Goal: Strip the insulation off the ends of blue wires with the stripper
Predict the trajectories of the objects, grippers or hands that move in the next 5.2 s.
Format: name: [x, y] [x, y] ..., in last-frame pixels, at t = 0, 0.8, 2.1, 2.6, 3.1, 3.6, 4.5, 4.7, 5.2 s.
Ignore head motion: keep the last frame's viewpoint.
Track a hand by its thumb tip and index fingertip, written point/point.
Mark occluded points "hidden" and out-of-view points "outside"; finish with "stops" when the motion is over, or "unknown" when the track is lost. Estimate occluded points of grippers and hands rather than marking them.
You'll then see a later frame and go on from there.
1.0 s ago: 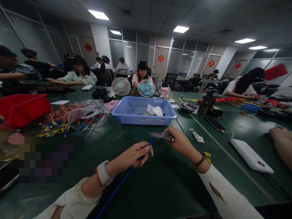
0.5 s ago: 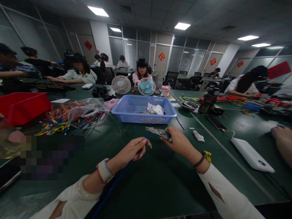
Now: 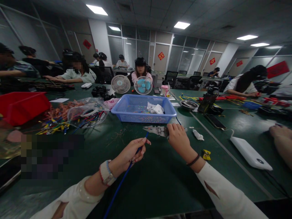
blue wire: [126, 173] [126, 174] [129, 169] [127, 169] [126, 170] [125, 171] [121, 170] stops
metal wire stripper: [163, 131] [163, 130] [171, 128] [169, 129] [170, 129] [168, 132] stops
left hand: [148, 138]/[150, 144] [147, 138]/[151, 143] [147, 137]/[151, 139] [148, 139]/[152, 138] [148, 140]/[152, 137] [147, 140]/[150, 135] stops
right hand: [170, 131]/[167, 130] [170, 133]/[165, 129] [172, 131]/[168, 123] [173, 133]/[169, 126] [174, 133]/[169, 126] [171, 134]/[166, 130] [171, 135]/[164, 128] [171, 135]/[164, 129] [168, 136]/[162, 131]

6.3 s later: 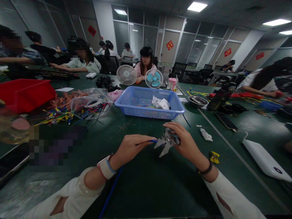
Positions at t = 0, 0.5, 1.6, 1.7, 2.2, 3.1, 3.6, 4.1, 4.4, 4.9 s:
blue wire: [121, 170] [121, 171] [115, 176] [115, 177] [114, 179] [120, 171] [121, 170] [121, 167] stops
metal wire stripper: [169, 138] [168, 138] [168, 142] [168, 143] [167, 145] [170, 133] [171, 132] stops
left hand: [152, 143]/[157, 141] [153, 143]/[157, 141] [151, 145]/[158, 143] [151, 145]/[158, 143] [150, 145]/[157, 143] [156, 144]/[157, 147] [156, 145]/[156, 147] [156, 146]/[156, 147] [156, 143]/[155, 150] [154, 144]/[158, 145]
right hand: [173, 139]/[163, 126] [173, 140]/[162, 127] [175, 144]/[160, 132] [174, 144]/[160, 133] [174, 147]/[163, 142] [177, 134]/[168, 121] [178, 133]/[171, 119] [180, 133]/[170, 118] [182, 132]/[172, 120] [183, 132]/[173, 119]

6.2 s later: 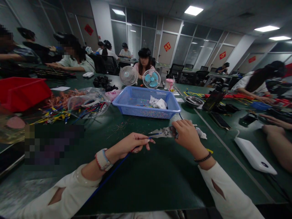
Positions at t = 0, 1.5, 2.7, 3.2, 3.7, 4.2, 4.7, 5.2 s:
blue wire: [118, 166] [126, 172] [126, 172] [126, 171] [127, 169] [128, 168] stops
metal wire stripper: [169, 131] [165, 128] [163, 128] [165, 128] [168, 127] [170, 125] [175, 123] [175, 124]
right hand: [176, 131]/[173, 129] [177, 132]/[167, 119] [169, 129]/[166, 123] [173, 127]/[170, 125] [178, 128]/[169, 120] [180, 127]/[171, 117] [184, 126]/[176, 116] [184, 126]/[177, 119]

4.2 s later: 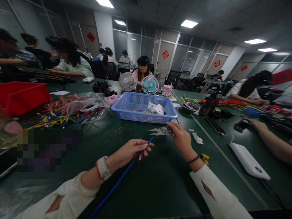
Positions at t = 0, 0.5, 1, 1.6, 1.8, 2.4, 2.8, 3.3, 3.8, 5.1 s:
metal wire stripper: [167, 131] [172, 129] [172, 130] [172, 130] [173, 131] [189, 124] [190, 124] [189, 123] [190, 124] [170, 131]
right hand: [177, 133]/[168, 123] [181, 132]/[173, 122] [181, 131]/[174, 125] [180, 131]/[173, 126] [180, 131]/[174, 126] [190, 125]/[187, 121] [194, 125]/[191, 121] [193, 126]/[192, 119] [191, 127]/[191, 119] [177, 135]/[169, 124]

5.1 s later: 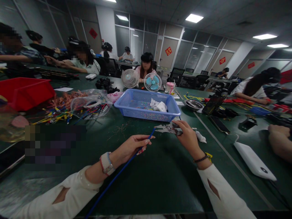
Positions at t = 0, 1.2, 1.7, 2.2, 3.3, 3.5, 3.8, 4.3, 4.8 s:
blue wire: [123, 169] [123, 172] [123, 171] [123, 171] [124, 169] [123, 168] [122, 164] [120, 164] [116, 163]
metal wire stripper: [173, 128] [172, 130] [170, 131] [173, 128] [168, 133] [167, 135] [168, 137] [169, 134] [169, 135]
left hand: [151, 143]/[154, 137] [151, 137]/[155, 135] [152, 138]/[154, 138] [150, 136]/[153, 137] [150, 137]/[154, 137] stops
right hand: [180, 133]/[172, 121] [173, 134]/[168, 125] [171, 134]/[168, 128] [175, 133]/[171, 123] [166, 137]/[165, 138] [165, 141]/[167, 144] [165, 144]/[167, 148] [169, 140]/[168, 141] [169, 141]/[169, 143]

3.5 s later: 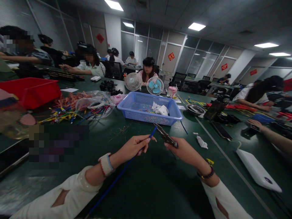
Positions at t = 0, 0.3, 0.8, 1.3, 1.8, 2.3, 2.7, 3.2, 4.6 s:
blue wire: [124, 170] [123, 166] [121, 165] [117, 164] [117, 166] [116, 166] [116, 166] [116, 165] [116, 164]
metal wire stripper: [168, 139] [169, 141] [170, 138] [170, 139] [170, 140] [171, 140] [171, 142] [172, 144] [171, 145]
left hand: [151, 140]/[155, 140] [151, 141]/[156, 141] [150, 140]/[154, 140] [149, 141]/[153, 139] [150, 142]/[155, 141] [150, 143]/[154, 141] [150, 144]/[155, 141] [150, 144]/[155, 142] [150, 146]/[156, 145]
right hand: [167, 144]/[168, 148] [167, 148]/[168, 152] [170, 143]/[169, 145] [170, 145]/[170, 146] [170, 145]/[170, 148] [170, 147]/[169, 148] [170, 148]/[170, 150] [169, 151]/[170, 153] [170, 155]/[170, 157]

